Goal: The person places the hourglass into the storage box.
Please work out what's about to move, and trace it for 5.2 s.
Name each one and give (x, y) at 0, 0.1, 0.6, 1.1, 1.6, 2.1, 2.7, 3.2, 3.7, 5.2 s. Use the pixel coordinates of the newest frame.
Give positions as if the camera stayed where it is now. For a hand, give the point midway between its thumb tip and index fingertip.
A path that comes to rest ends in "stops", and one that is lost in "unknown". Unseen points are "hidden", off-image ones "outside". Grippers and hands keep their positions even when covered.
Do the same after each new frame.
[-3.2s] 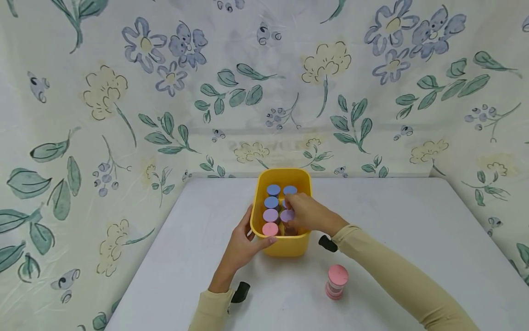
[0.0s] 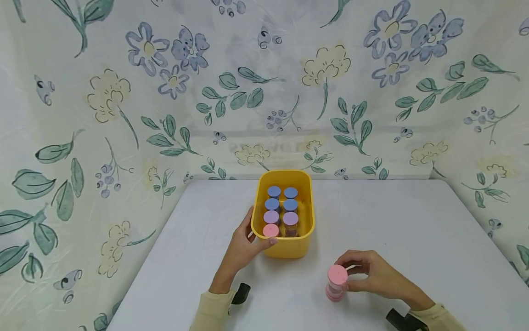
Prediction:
pink hourglass: (336, 282) (337, 279) (339, 250) (331, 231) (320, 215) (299, 209) (290, 219) (288, 223) (288, 228) hidden
right hand: (323, 272) (323, 268) (327, 238) (319, 219) (308, 202) (287, 199) (275, 209) (272, 219) (273, 227) unknown

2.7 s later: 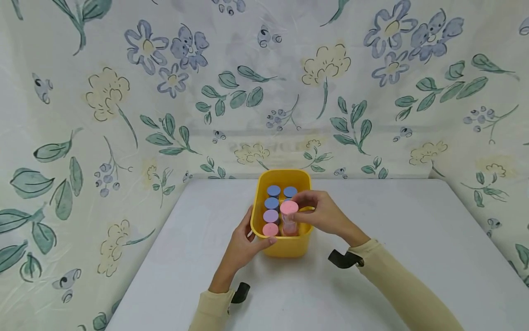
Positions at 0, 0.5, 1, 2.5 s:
right hand: (275, 208) (271, 218) (272, 227) unknown

